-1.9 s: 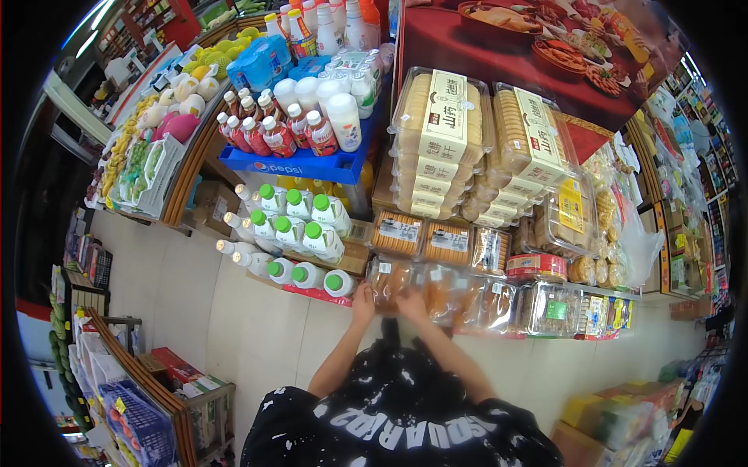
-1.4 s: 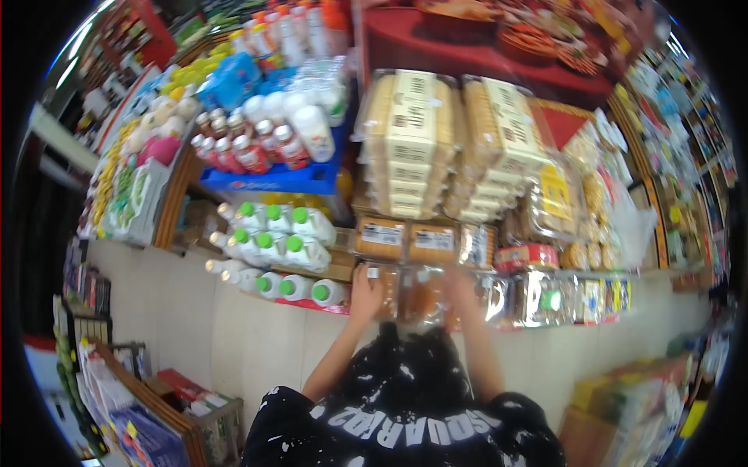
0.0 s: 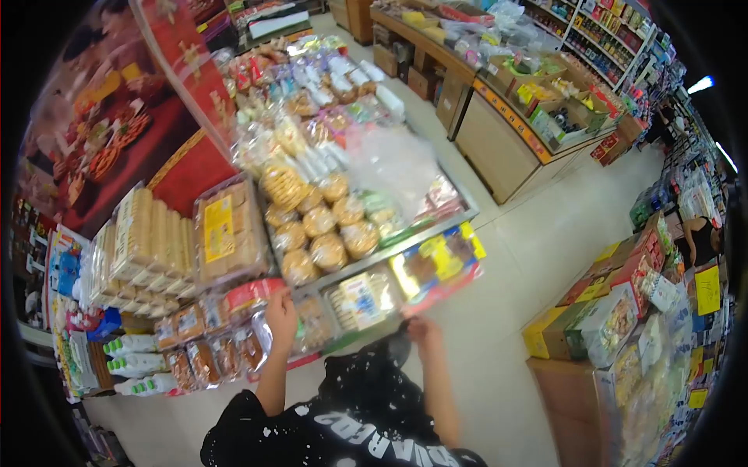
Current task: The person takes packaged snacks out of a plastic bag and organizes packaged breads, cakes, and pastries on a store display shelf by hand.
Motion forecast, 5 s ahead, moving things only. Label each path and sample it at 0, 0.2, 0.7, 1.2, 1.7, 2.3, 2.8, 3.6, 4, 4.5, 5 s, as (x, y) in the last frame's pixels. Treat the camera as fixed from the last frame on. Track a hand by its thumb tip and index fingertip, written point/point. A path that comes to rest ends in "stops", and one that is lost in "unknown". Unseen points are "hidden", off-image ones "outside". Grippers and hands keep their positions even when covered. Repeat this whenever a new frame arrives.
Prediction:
translucent plastic bag: (392, 169) (392, 169) (392, 169) (392, 169) (392, 169) (392, 169) (392, 169) (392, 169) (386, 164) (379, 137) (389, 107)
left hand: (292, 302)/(288, 292) (391, 269)/(394, 265) (487, 211)/(485, 209) (465, 192)/(453, 193) (445, 124)/(437, 119) (403, 102)/(392, 110) (402, 101)/(401, 107) (416, 109)/(414, 119) (409, 132)/(414, 145) (414, 123)/(412, 134) (414, 88)/(403, 88)
right hand: (424, 319)/(418, 318) (455, 298)/(447, 300) (508, 227)/(501, 231) (478, 166)/(473, 174) (440, 121)/(436, 127) (390, 95)/(382, 96) (389, 88)/(383, 93) (395, 76)/(390, 81) (389, 113)/(377, 118) (373, 96)/(373, 101) (415, 69)/(404, 74)

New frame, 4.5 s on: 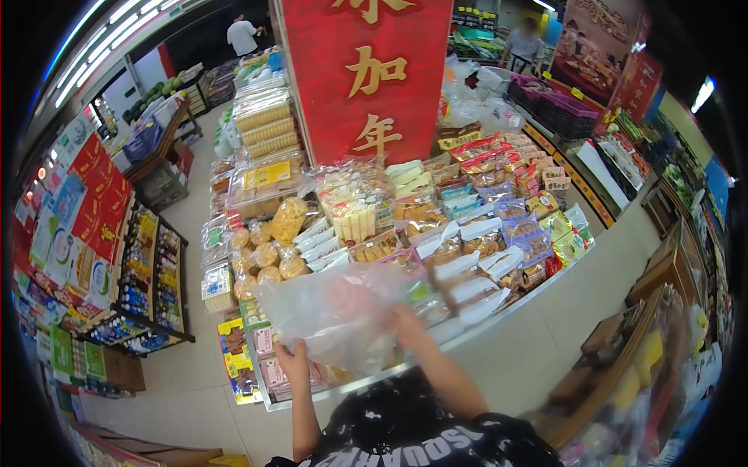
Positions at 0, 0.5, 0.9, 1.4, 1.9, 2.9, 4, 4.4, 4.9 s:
translucent plastic bag: (333, 313) (326, 312) (334, 311) (353, 307) (305, 259) (294, 247) stops
left hand: (302, 340)/(291, 337) (354, 349)/(341, 330) (359, 349)/(368, 334) (338, 348)/(330, 329) (257, 276)/(237, 255) (293, 334)/(273, 329) (317, 336)/(315, 336) (319, 335)/(317, 331) (361, 344)/(342, 338)
right hand: (392, 304)/(383, 305) (364, 348)/(351, 329) (395, 334)/(388, 296) (416, 297)/(414, 282) (392, 248)/(385, 233) (378, 336)/(377, 328) (378, 344)/(386, 327) (376, 333)/(387, 314) (385, 343)/(386, 324)

